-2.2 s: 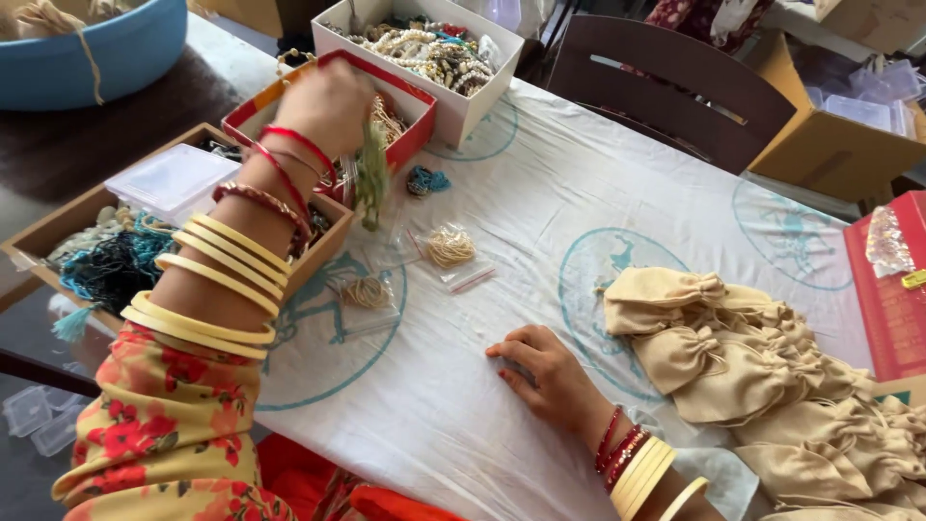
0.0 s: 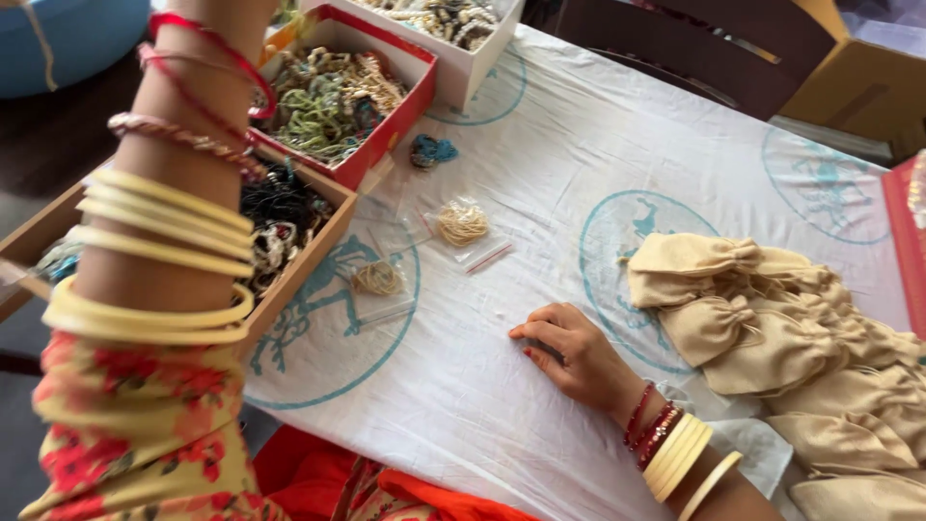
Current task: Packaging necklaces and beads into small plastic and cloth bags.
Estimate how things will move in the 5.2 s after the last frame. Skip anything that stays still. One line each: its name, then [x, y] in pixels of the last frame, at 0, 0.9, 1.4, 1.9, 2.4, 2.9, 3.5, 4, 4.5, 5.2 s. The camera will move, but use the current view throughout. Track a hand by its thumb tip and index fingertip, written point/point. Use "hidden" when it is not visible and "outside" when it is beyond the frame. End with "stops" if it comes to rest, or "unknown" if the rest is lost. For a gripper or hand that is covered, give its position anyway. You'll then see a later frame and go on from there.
thick green bead necklace: hidden hidden hidden hidden [567, 294] [554, 207] [670, 243] [582, 289] [576, 325] [547, 339]
thin green bead necklace: hidden hidden hidden hidden [541, 336] [592, 309] [587, 368] stops
tangled bunch of green bead strands: [311, 116] [317, 137] [312, 115] stops
right hand: [528, 353]/[517, 339] [529, 354]/[518, 336] [521, 352]/[513, 335] [523, 353]/[514, 339] [564, 313]/[591, 250] [628, 267]/[614, 272] [719, 283]/[717, 263] [612, 305]/[624, 276] [590, 309]/[586, 299] [571, 313]/[559, 271]

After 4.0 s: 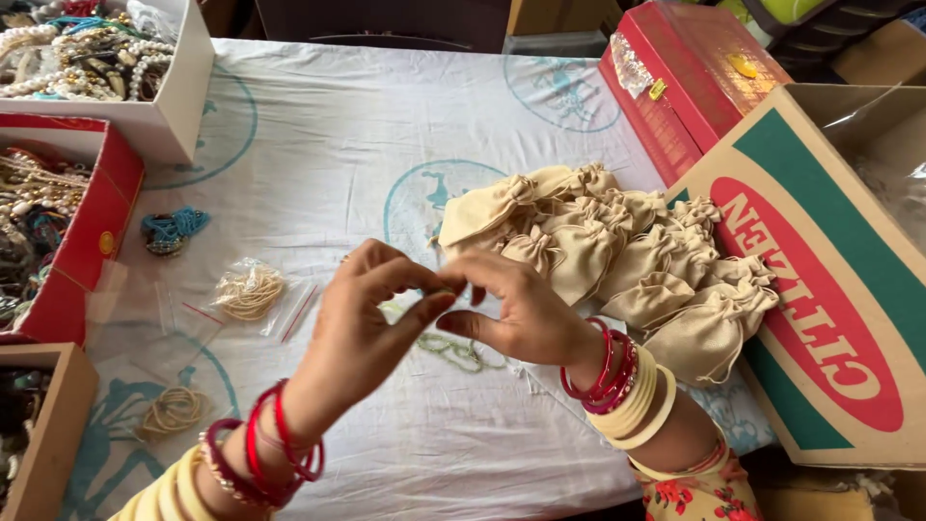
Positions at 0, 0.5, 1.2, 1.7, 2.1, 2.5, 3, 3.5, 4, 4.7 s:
thick green bead necklace: [412, 310] [427, 348] [411, 366] [420, 357] [478, 287] [403, 310] [376, 320] [386, 329] [384, 319] [391, 342]
left hand: [442, 296]/[431, 284] [346, 247]/[445, 238] [321, 249]/[424, 235] [359, 256]/[424, 242] [470, 335]/[476, 322] [349, 259]/[361, 276] [330, 253]/[322, 240] [339, 276]/[357, 266] [362, 268]/[328, 238] [405, 294]/[400, 273]
right hand: [443, 318]/[438, 285] [424, 335]/[413, 332] [416, 335]/[381, 304] [429, 328]/[389, 298] [522, 253]/[500, 226] [473, 329]/[458, 323] [423, 405]/[394, 362] [427, 427]/[411, 402] outside [455, 345]/[455, 336]

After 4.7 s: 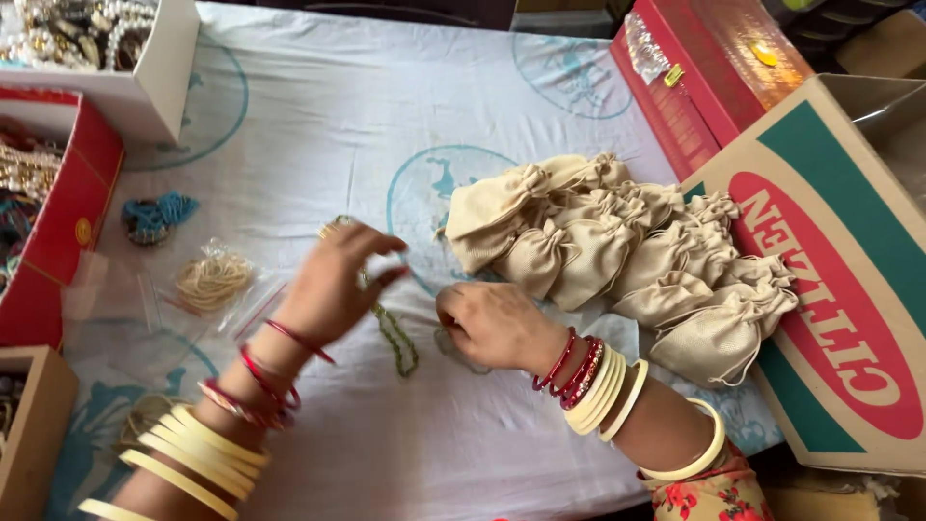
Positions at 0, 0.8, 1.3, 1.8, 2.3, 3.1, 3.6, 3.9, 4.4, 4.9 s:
thin green bead necklace: [457, 344] [435, 296] [360, 265] [403, 293] [409, 311] [385, 292] [360, 287] [389, 285] [376, 318] [356, 277]
light blue wiping cloth: [615, 336] [615, 336] [615, 336] [615, 336] [615, 336] [505, 320] [427, 302] [444, 284] [372, 292] [390, 315]
left hand: [401, 268]/[396, 244] [404, 272]/[412, 278] [322, 182]/[324, 193] [369, 230]/[365, 210] [363, 230]/[348, 190] [432, 378]/[433, 360] [445, 387]/[440, 375] [453, 397]/[448, 383] [451, 426]/[453, 377] [459, 434]/[465, 403]
right hand: [452, 321]/[452, 312] [478, 308]/[464, 310] [414, 380]/[392, 339] [428, 413]/[413, 359] [523, 339]/[506, 311] [529, 322]/[524, 294] [455, 302]/[428, 290] [455, 295]/[439, 287] [398, 289]/[370, 300] [420, 307]/[400, 315]

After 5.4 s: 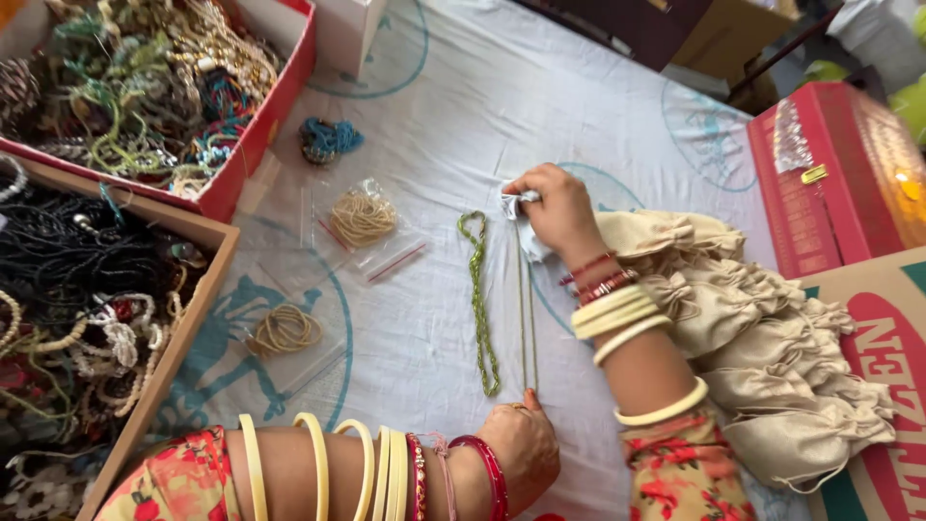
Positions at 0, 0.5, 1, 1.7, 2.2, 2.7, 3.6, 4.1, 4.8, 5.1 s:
thin green bead necklace: [525, 304] [521, 280] [530, 296] [520, 274] [533, 294] [534, 279] [570, 315] [765, 420] [596, 249] [581, 249]
light blue wiping cloth: [524, 217] [521, 340] [536, 212] [513, 325] [538, 204] [520, 351] [628, 253] [712, 309] [686, 298] [658, 299]
left hand: [525, 457]/[535, 413] [533, 444]/[531, 407] [529, 432]/[532, 387] [527, 427]/[529, 386] [527, 422]/[528, 387] [522, 425]/[529, 382] [541, 389]/[533, 385] [656, 355]/[660, 345] [539, 296]/[525, 288] [521, 295]/[526, 288]
right hand: [525, 204]/[508, 191] [545, 340]/[527, 325] [526, 187]/[523, 175] [548, 319]/[517, 310] [539, 181]/[531, 168] [541, 345]/[515, 337] [606, 239]/[604, 222] [660, 276]/[666, 261] [646, 266]/[652, 252] [638, 272]/[642, 258]

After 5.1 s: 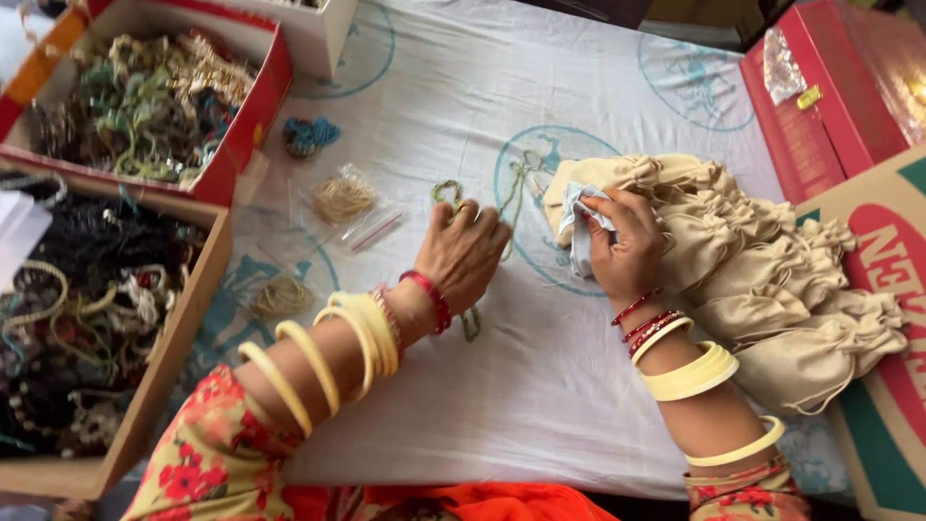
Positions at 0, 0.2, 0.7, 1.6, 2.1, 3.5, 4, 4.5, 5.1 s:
thin green bead necklace: [515, 195] [515, 196] [492, 251] [506, 271] [512, 282] [504, 268] [501, 264] [493, 254] [498, 253]
light blue wiping cloth: [583, 224] [582, 222] [496, 277] [495, 241] [519, 234] [489, 203] [540, 216] [592, 319] [649, 307]
left hand: [486, 254]/[490, 248] [492, 249]/[491, 247] [513, 377]/[515, 373] [533, 380]/[523, 372] [534, 385]/[527, 378] [516, 369]/[520, 353] [520, 374]/[526, 354] [525, 345]/[521, 334] [497, 241]/[496, 227]
right hand: [591, 215]/[589, 200] [589, 216]/[587, 202] [498, 283]/[479, 282] [505, 239]/[486, 239] [507, 218]/[497, 214] [501, 202]/[479, 198] [532, 209]/[523, 193] [574, 315]/[571, 283] [526, 245]/[515, 254]

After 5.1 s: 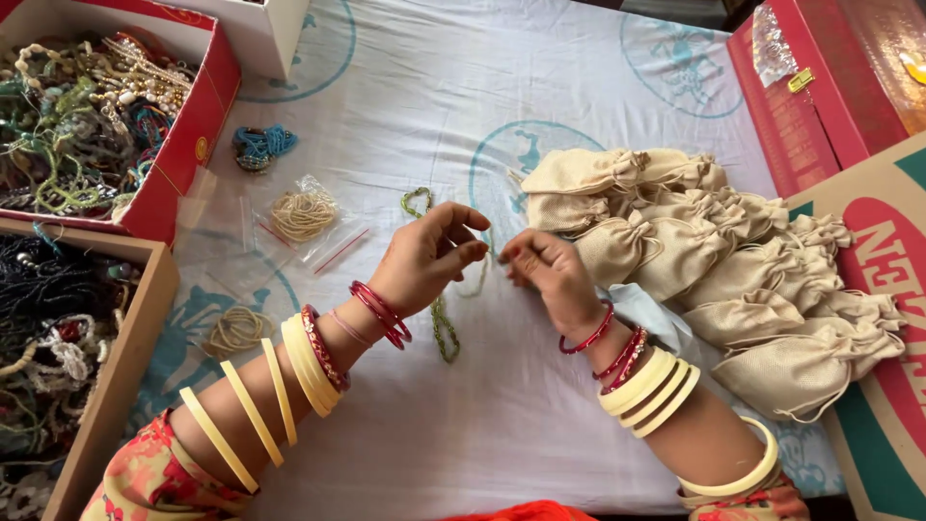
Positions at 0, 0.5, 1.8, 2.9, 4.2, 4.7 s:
thick green bead necklace: [438, 307] [438, 307] [438, 307] [438, 307] [438, 307] [417, 280]
thin green bead necklace: [485, 260] [480, 253] [497, 266] [482, 266] [491, 277] [505, 247]
left hand: [483, 249]/[482, 234] [473, 230]/[491, 229] [484, 274]/[493, 277] [471, 271]/[472, 257] [491, 262]/[475, 263] [410, 217]/[391, 197]
right hand: [515, 250]/[504, 259] [488, 280]/[481, 279] [496, 261]/[500, 264] [495, 275]/[497, 258] [489, 284]/[488, 278] [516, 246]/[520, 237]

